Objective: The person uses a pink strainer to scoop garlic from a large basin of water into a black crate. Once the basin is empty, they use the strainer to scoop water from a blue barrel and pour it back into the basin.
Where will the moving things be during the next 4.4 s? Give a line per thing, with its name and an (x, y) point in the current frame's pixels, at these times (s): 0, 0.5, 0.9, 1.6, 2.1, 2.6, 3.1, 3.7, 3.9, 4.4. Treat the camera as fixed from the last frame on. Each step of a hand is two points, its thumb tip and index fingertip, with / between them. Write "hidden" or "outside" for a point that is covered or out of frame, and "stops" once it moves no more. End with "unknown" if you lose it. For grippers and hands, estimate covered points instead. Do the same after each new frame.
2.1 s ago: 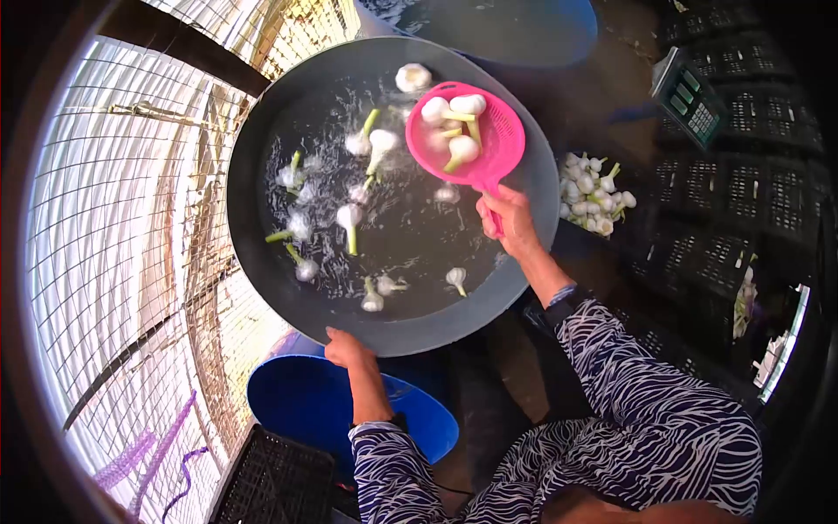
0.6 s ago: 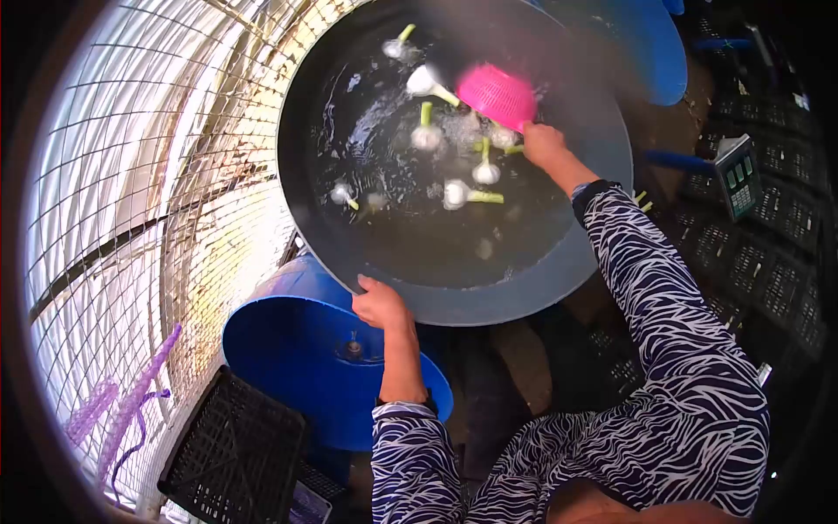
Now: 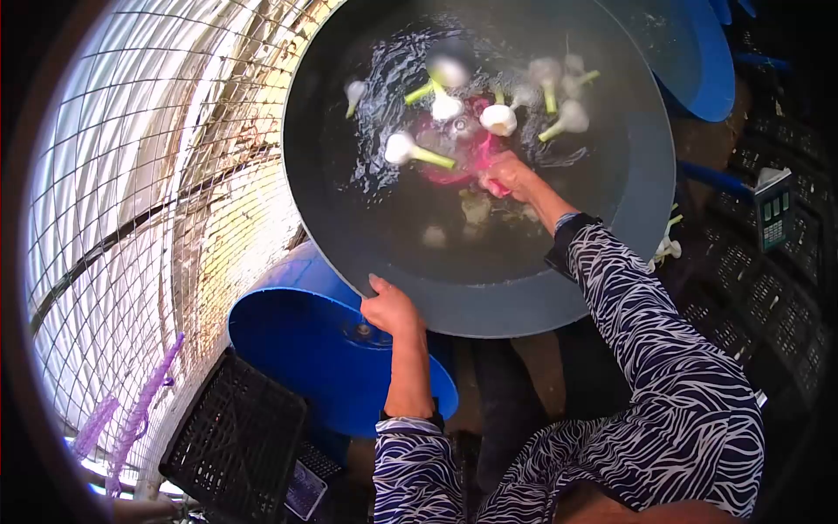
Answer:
pink plastic strainer: (458, 147) (454, 50) (683, 160) (720, 188) (524, 149) (458, 240) (508, 159) (550, 124) (500, 127) (410, 78)
bunch of garlic bulbs: hidden (451, 38) (679, 132) hidden hidden hidden hidden hidden hidden hidden
bunch of garlic bulbs: hidden hidden hidden hidden hidden hidden hidden (528, 114) (492, 120) (403, 55)
right hand: (480, 171)/(479, 173) (490, 106)/(478, 105) (694, 269)/(685, 263) (695, 259)/(698, 246) (558, 186)/(557, 184) (485, 230)/(482, 231) (512, 172)/(513, 171) (548, 175)/(546, 181) (513, 182)/(516, 191) (427, 133)/(434, 146)

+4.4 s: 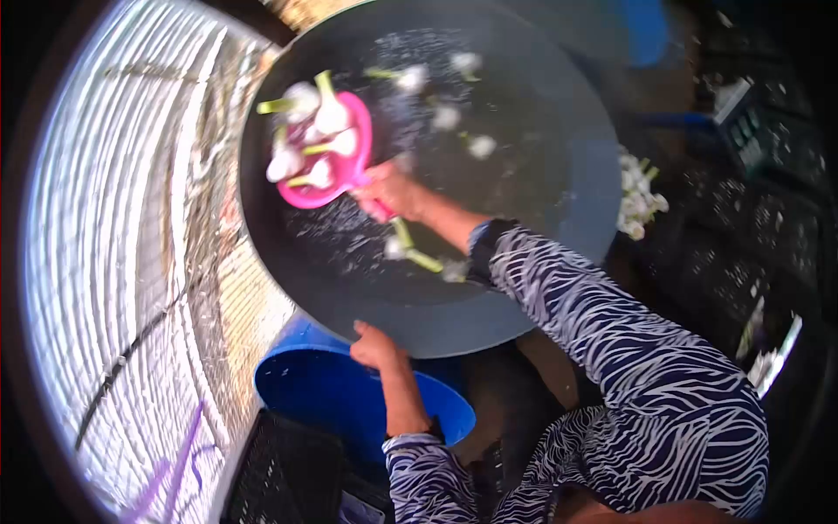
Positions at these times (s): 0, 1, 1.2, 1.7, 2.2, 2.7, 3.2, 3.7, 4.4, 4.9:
pink plastic strainer: (323, 151) (729, 206) (665, 124) (486, 157) (495, 105) (400, 107) (374, 129) (693, 180) (524, 85) (459, 127)
bunch of garlic bulbs: hidden hidden hidden (454, 163) (473, 97) (395, 107) (366, 123) (689, 157) hidden hidden
right hand: (354, 193)/(363, 203) (700, 256)/(706, 248) (666, 213)/(666, 197) (484, 200)/(485, 204) (490, 150)/(489, 154) (417, 147)/(424, 153) (433, 179)/(433, 187) (692, 273)/(686, 277) (570, 161)/(569, 146) (488, 183)/(486, 179)

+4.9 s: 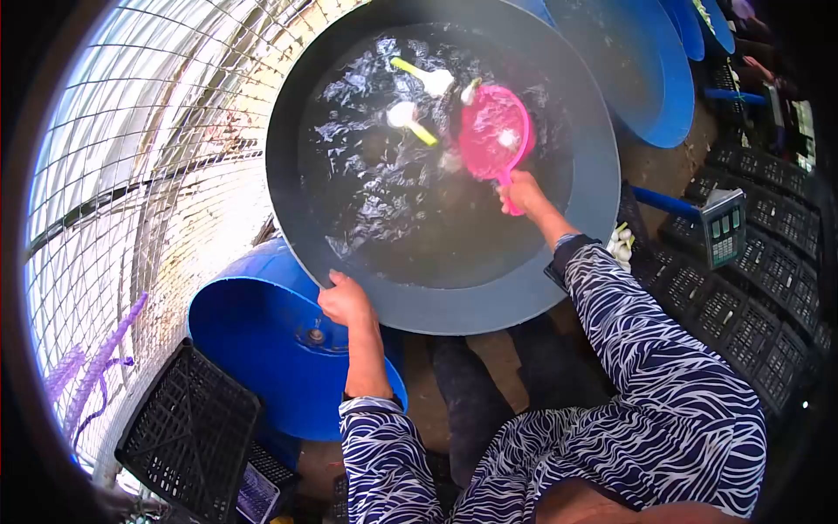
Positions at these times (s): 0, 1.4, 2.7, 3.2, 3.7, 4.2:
pink plastic strainer: (494, 132) (379, 157) (560, 112) (452, 98) (485, 121) (479, 203)
bunch of garlic bulbs: (505, 138) (367, 154) hidden hidden hidden hidden
right hand: (500, 189)/(496, 185) (415, 200)/(427, 212) (583, 194)/(592, 173) (508, 133)/(487, 90) (506, 131)/(507, 125) (487, 217)/(490, 216)

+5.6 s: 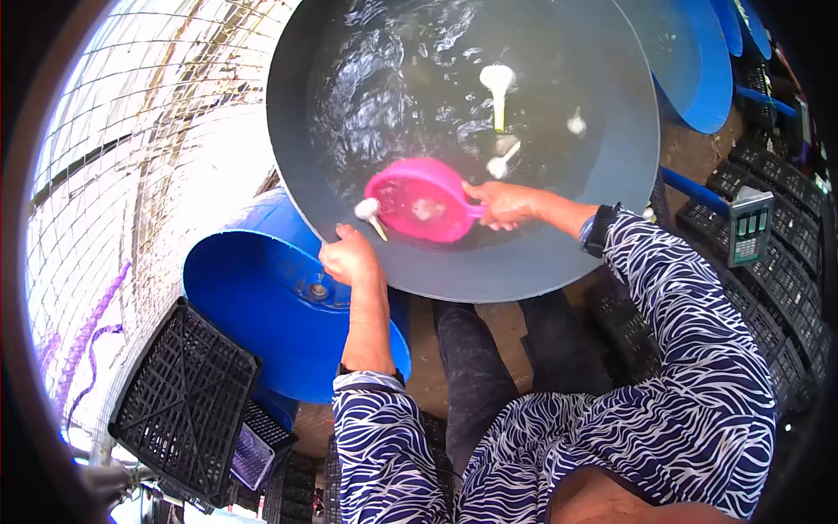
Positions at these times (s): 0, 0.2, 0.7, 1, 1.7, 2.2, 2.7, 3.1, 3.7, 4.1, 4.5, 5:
pink plastic strainer: (420, 202) (374, 162) (495, 58) (451, 69) (399, 161) (389, 181) (514, 178) (683, 247) (691, 166) (514, 93) (481, 117) (552, 110)
bunch of garlic bulbs: (424, 208) (372, 179) (476, 63) (450, 69) (378, 189) (385, 185) (491, 172) (681, 225) hidden hidden hidden hidden
pair of small garlic bulbs: hidden hidden hidden hidden hidden hidden hidden hidden hidden hidden (482, 121) (529, 97)
left hand: (342, 226)/(341, 244) (341, 225)/(341, 243) (342, 226)/(344, 242) (343, 226)/(344, 241) (343, 226)/(345, 239) (339, 224)/(340, 242) (328, 213)/(350, 236) (334, 213)/(346, 230) (322, 212)/(342, 231) stops
right hand: (470, 206)/(474, 212) (439, 194)/(429, 168) (558, 122)/(545, 102) (503, 123)/(509, 80) (456, 184)/(439, 156) (443, 211)/(437, 183) (570, 244)/(557, 238) (667, 307)/(667, 293) (668, 242)/(699, 218) (536, 146)/(553, 107) (498, 162)/(502, 162) (577, 191)/(573, 183)

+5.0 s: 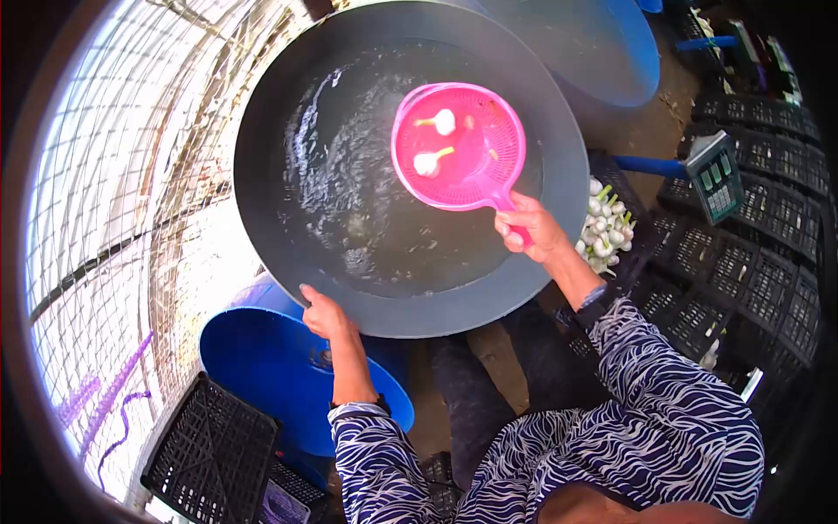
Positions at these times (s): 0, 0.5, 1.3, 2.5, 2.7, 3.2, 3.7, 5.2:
pink plastic strainer: (458, 147) (650, 217) (392, 120) (410, 225) (358, 228) (364, 122) (372, 92) (369, 149)
pair of small garlic bulbs: (435, 143) (644, 200) hidden hidden hidden hidden hidden hidden
right hand: (502, 213)/(498, 205) (633, 285)/(646, 263) (451, 140)/(430, 117) (431, 237)/(434, 244) (403, 236)/(395, 238) (407, 171)/(400, 144) (391, 120)/(396, 109) (437, 194)/(418, 179)

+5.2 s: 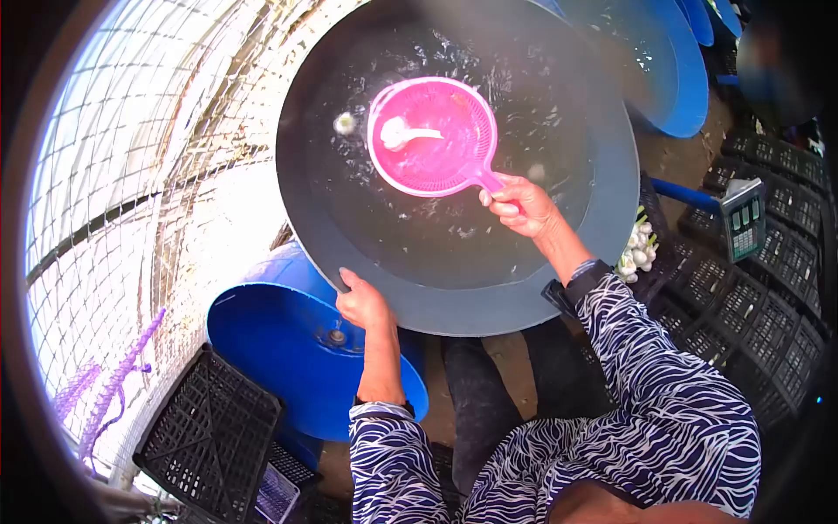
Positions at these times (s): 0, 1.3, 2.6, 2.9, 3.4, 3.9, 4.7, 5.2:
pink plastic strainer: (432, 136) (470, 85) (517, 148) (530, 120) (544, 114) (599, 139) (715, 243) (523, 89)
few garlic bulbs: (398, 132) (434, 81) (505, 137) (539, 120) (554, 112) (592, 112) hidden hidden
right hand: (498, 194)/(477, 175) (518, 156)/(505, 140) (549, 189)/(537, 185) (543, 144)/(542, 147) (549, 146)/(547, 148) (629, 224)/(617, 211) (682, 299)/(698, 285) (569, 135)/(555, 98)

